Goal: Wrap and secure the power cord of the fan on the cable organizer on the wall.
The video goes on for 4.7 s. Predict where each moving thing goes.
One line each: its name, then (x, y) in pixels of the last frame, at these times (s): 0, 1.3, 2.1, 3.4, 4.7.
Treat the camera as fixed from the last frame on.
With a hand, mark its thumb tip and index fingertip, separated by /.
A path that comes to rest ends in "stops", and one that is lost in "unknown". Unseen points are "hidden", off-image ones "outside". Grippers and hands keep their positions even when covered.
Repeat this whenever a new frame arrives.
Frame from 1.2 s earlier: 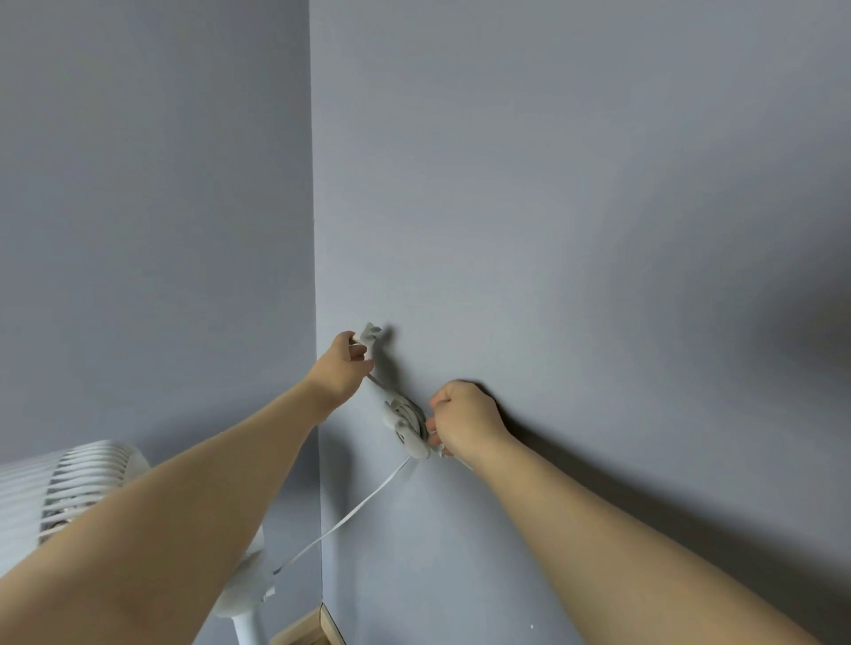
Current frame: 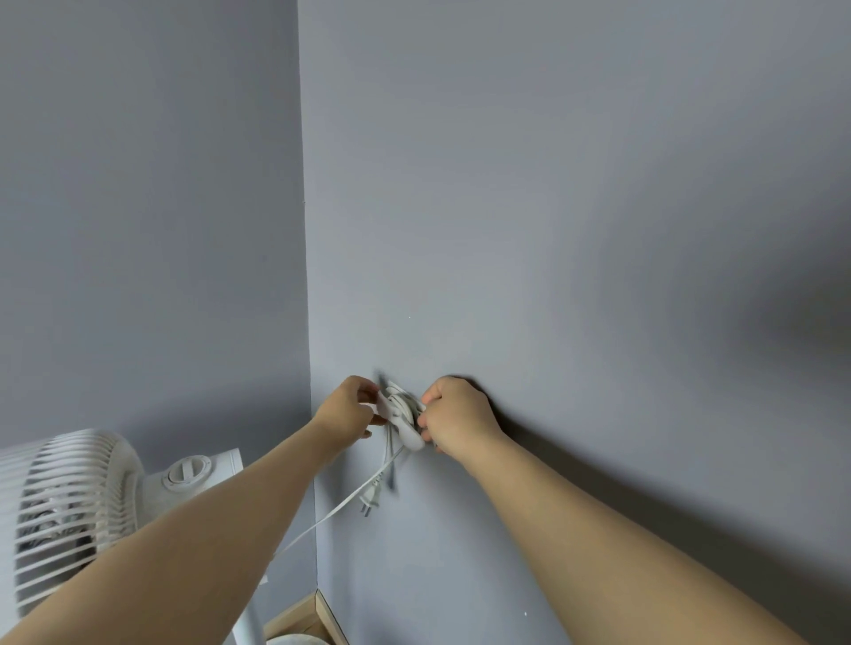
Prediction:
white fan power cord with plug: (391, 420) (413, 451) (421, 434) (398, 396) (400, 403)
left hand: (357, 413)/(376, 392) (411, 453)/(418, 451) (385, 423)/(421, 410) (391, 366)/(360, 354) (369, 390)/(372, 384)
right hand: (428, 410)/(419, 405) (408, 491)/(409, 479) (451, 474)/(443, 487) (442, 401)/(429, 409) (432, 408)/(422, 421)

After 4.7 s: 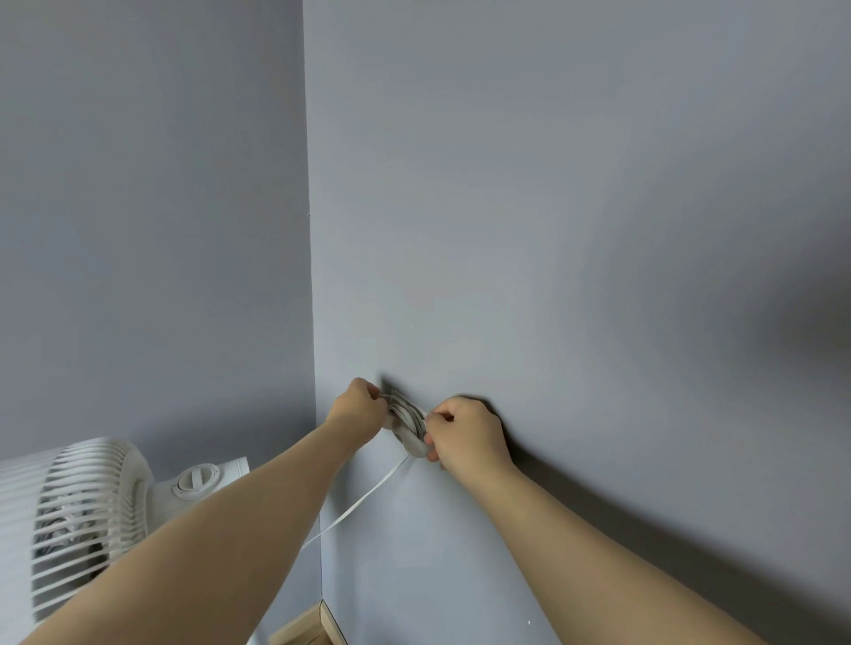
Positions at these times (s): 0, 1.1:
left hand: (372, 399)/(376, 393) (387, 411)/(385, 395)

